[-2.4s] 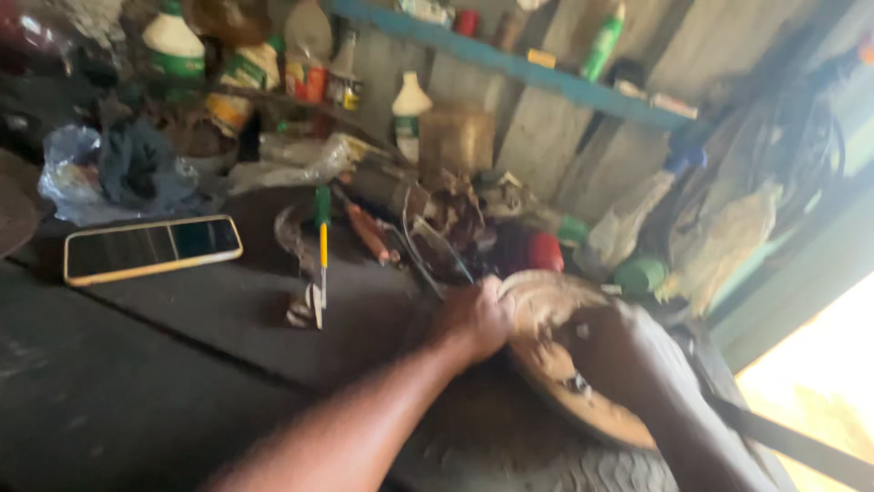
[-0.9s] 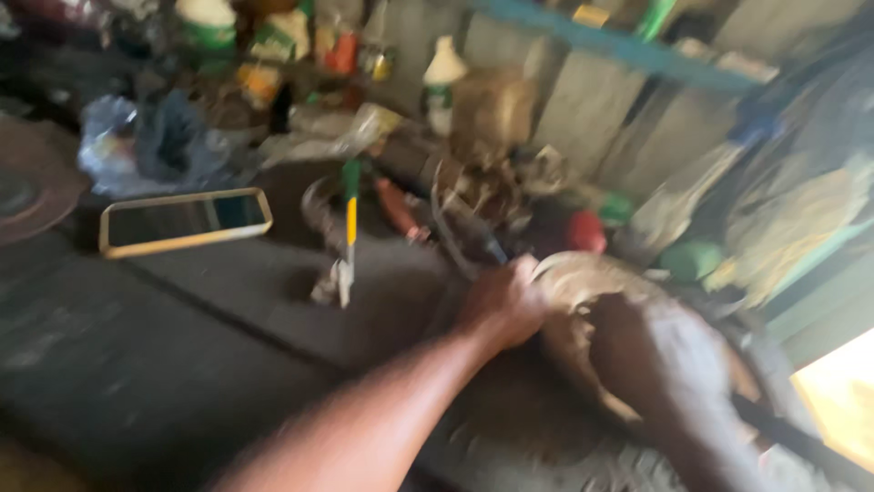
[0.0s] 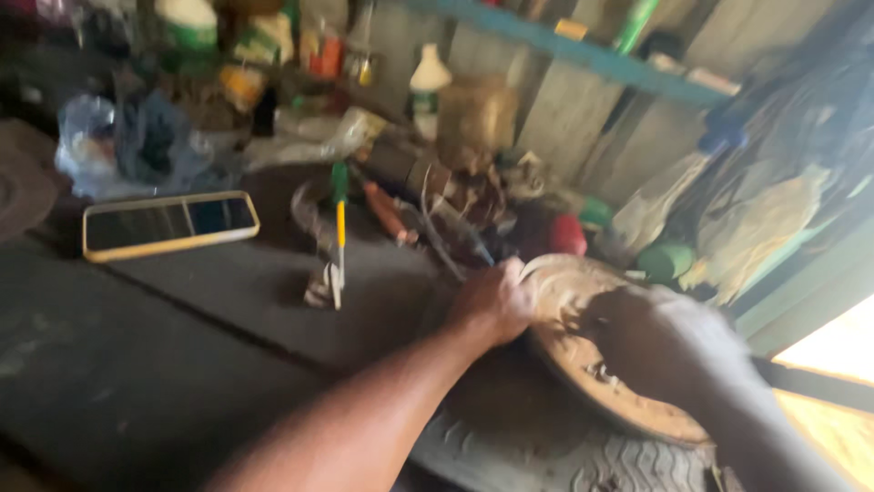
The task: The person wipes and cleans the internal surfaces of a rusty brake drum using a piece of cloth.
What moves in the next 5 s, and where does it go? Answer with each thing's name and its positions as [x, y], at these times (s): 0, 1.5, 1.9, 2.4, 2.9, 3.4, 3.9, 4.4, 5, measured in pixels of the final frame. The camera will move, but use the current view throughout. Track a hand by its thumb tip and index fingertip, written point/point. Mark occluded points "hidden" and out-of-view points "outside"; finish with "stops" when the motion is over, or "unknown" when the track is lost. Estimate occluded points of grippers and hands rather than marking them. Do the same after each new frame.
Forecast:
long flat metal blade: [778, 376] hidden [815, 420] [772, 343] [779, 386] [763, 340] [772, 377] [804, 430] hidden
right hand: [603, 345]/[582, 336] [617, 346]/[613, 335] [630, 353]/[607, 332] [627, 345]/[594, 330] [606, 332]/[595, 316] [616, 315]/[598, 303] [606, 318]/[586, 298] [629, 353]/[618, 344] [643, 332]/[639, 302]

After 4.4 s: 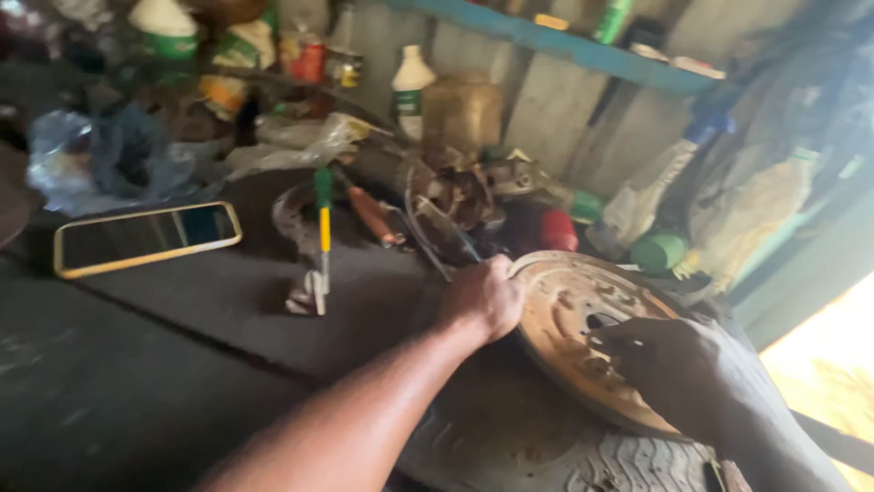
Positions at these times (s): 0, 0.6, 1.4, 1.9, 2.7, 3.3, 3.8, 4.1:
rusty round brake drum plate: [609, 342] [627, 350] [605, 353] [630, 353] [653, 349] [658, 350] [652, 343] [650, 355]
long flat metal blade: [813, 432] hidden hidden hidden hidden [799, 462] [843, 485] outside
left hand: [519, 275]/[512, 276] [522, 277]/[517, 276] [510, 273]/[512, 284] [524, 281]/[521, 285] [537, 277]/[546, 288] [542, 274]/[547, 273] [535, 271]/[543, 273] [536, 283]/[544, 284]
right hand: [628, 355]/[617, 345] [641, 333]/[637, 302] [604, 358]/[591, 336] [622, 337]/[609, 313] [591, 346]/[578, 325] [595, 331]/[575, 310] [607, 345]/[591, 330] [605, 352]/[593, 334]

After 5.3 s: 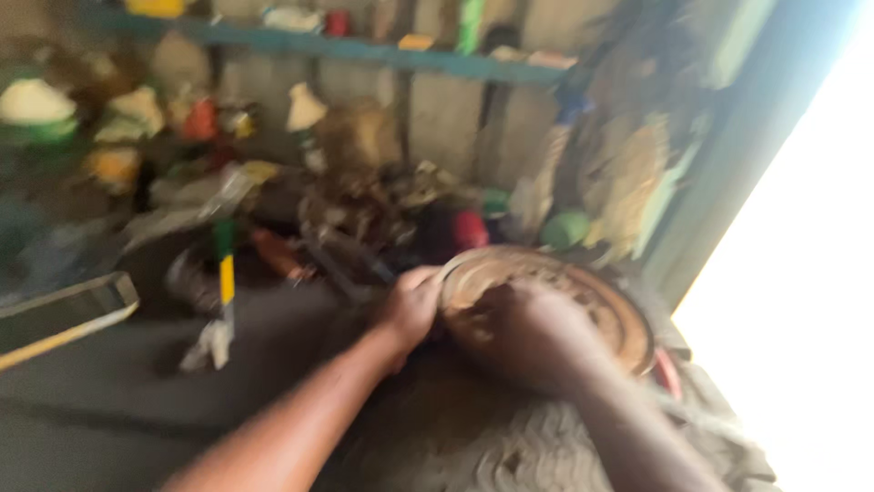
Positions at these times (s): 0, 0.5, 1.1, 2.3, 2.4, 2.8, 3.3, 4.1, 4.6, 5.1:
rusty round brake drum plate: [546, 321] [534, 322] [538, 313] [525, 314] [518, 313] [496, 291] [514, 280] [525, 315] [524, 311] [530, 317]
long flat metal blade: [676, 409] [665, 389] [647, 377] hidden hidden hidden [621, 349] [642, 359] [629, 362] [631, 366]
left hand: [437, 276]/[453, 276] [428, 276]/[437, 275] [434, 272]/[447, 269] [429, 270]/[439, 271] [425, 269]/[436, 270] [422, 255]/[425, 263] [395, 248]/[403, 259] [413, 279]/[418, 288] [419, 267]/[417, 279] [421, 273]/[429, 282]
right hand: [494, 334]/[484, 317] [494, 335]/[472, 320] [470, 326]/[486, 321] [466, 329]/[482, 316] [465, 330]/[481, 318] [442, 340]/[448, 325] [445, 301]/[449, 293] [478, 316]/[483, 307] [465, 324]/[466, 311] [475, 323]/[477, 314]

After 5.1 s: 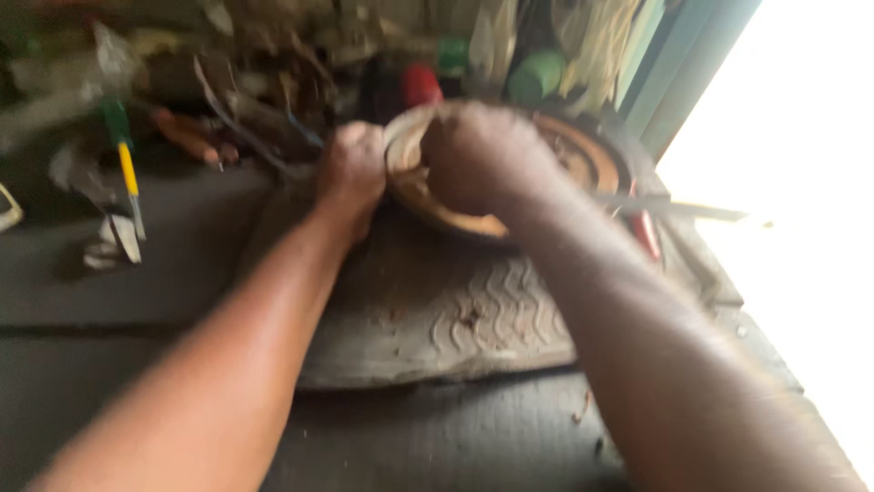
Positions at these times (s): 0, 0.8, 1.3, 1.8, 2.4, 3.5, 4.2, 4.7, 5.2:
rusty round brake drum plate: [508, 171] [510, 168] [503, 176] [512, 180] [503, 182] [518, 185] [516, 187] stops
long flat metal blade: [621, 204] [620, 211] [678, 235] [693, 204] [671, 205] [638, 223] [646, 208] [666, 213] [634, 222]
right hand: [438, 175]/[441, 166] [439, 158]/[445, 160] [496, 167]/[483, 162] [459, 198]/[453, 189] [449, 180]/[429, 179] [451, 188]/[432, 181] [454, 194]/[424, 186] [442, 206]/[426, 200] [453, 187]/[445, 178]

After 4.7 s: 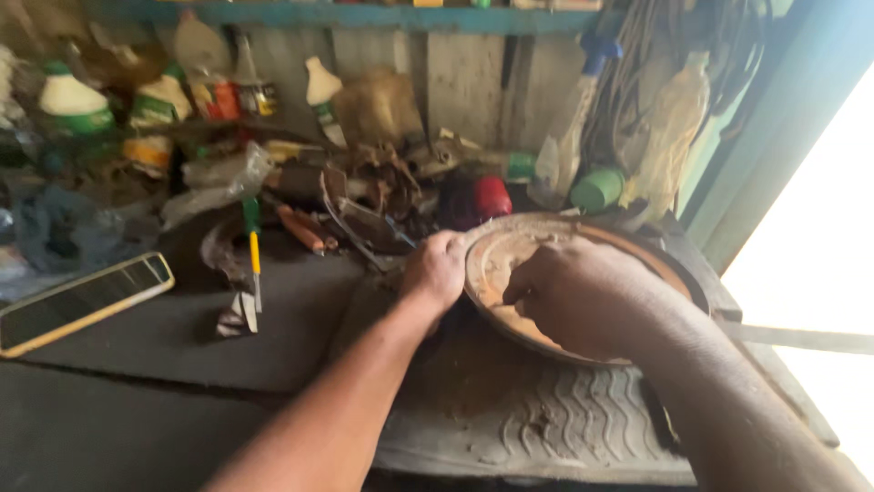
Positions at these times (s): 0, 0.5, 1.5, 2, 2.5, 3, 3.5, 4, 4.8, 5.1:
long flat metal blade: [751, 333] [716, 336] [705, 328] [724, 343] [806, 351] [737, 333] [720, 330] [718, 325] [699, 325] [683, 321]
right hand: [528, 305]/[511, 297] [534, 286]/[526, 277] [514, 282]/[515, 268] [509, 296]/[512, 283] [532, 294]/[527, 285] [542, 296]/[515, 287] [534, 293]/[504, 286] [523, 310]/[503, 302] [520, 296]/[505, 290] [501, 286]/[506, 278]

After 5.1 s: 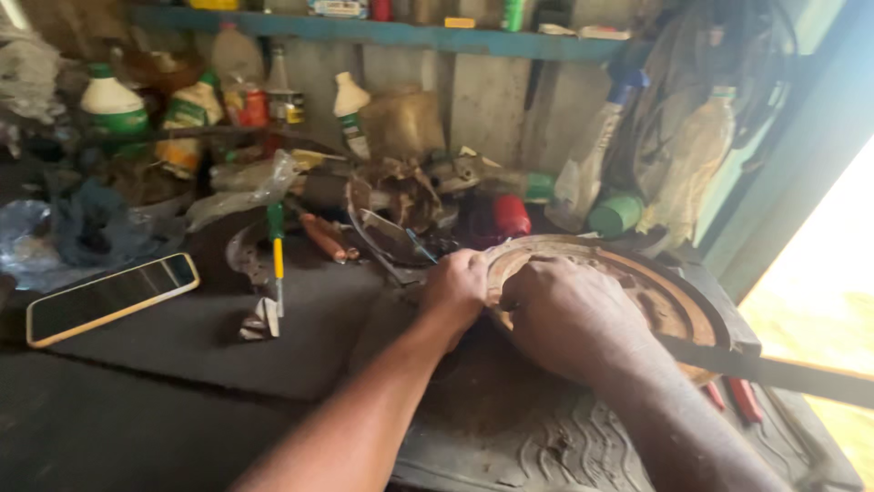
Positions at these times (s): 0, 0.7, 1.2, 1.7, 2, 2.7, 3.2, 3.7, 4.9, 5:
long flat metal blade: [696, 355] [741, 360] [772, 364] [718, 351] [713, 353] [736, 362] [782, 379] [770, 387] hidden hidden
right hand: [516, 310]/[520, 303] [602, 331]/[593, 322] [561, 334]/[549, 329] [545, 318]/[533, 304] [541, 315]/[533, 303] [568, 320]/[544, 307] [562, 324]/[544, 316] [570, 330]/[546, 315] [564, 311]/[539, 300] [551, 318]/[531, 307]

